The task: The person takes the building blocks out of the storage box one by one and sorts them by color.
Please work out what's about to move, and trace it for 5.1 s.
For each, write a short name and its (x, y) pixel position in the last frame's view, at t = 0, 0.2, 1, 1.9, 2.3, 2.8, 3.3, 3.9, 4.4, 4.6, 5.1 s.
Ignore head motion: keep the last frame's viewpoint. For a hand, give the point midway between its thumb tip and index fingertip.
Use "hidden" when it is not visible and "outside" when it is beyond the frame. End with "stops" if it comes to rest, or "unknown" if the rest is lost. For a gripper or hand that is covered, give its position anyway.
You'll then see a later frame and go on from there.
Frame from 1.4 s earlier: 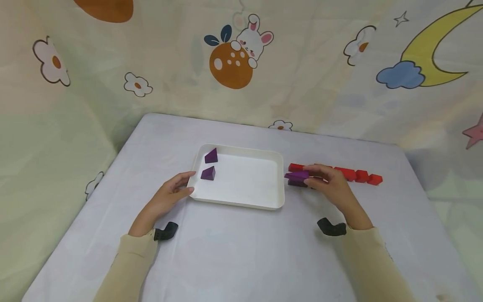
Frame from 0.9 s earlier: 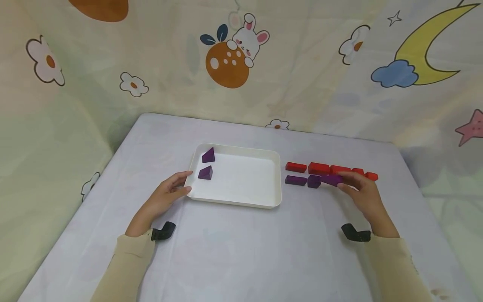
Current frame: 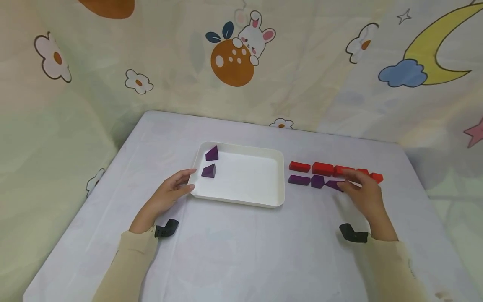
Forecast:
chunky purple wedge block: (209, 171) (209, 171) (209, 171) (208, 171) (210, 170) (253, 171) (306, 181) (359, 181) (360, 187) stops
right hand: (342, 177) (320, 174) (246, 170) (212, 169) (214, 167) (259, 169) (315, 179) (368, 179) (369, 185) (371, 183) (343, 163)

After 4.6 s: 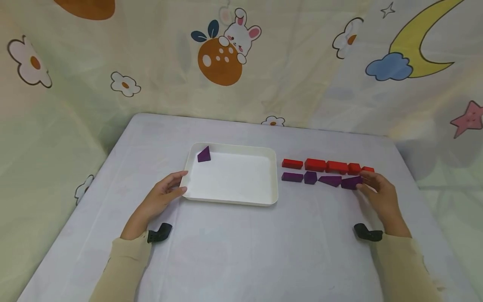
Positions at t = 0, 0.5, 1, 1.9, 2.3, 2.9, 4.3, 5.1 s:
pointed purple quadrilateral block: (205, 154) (205, 154) (205, 154) (205, 154) (205, 154) (208, 153) (345, 174) (377, 182)
right hand: (362, 178) (334, 159) (283, 149) (222, 151) (211, 153) (211, 152) (354, 169) (385, 178)

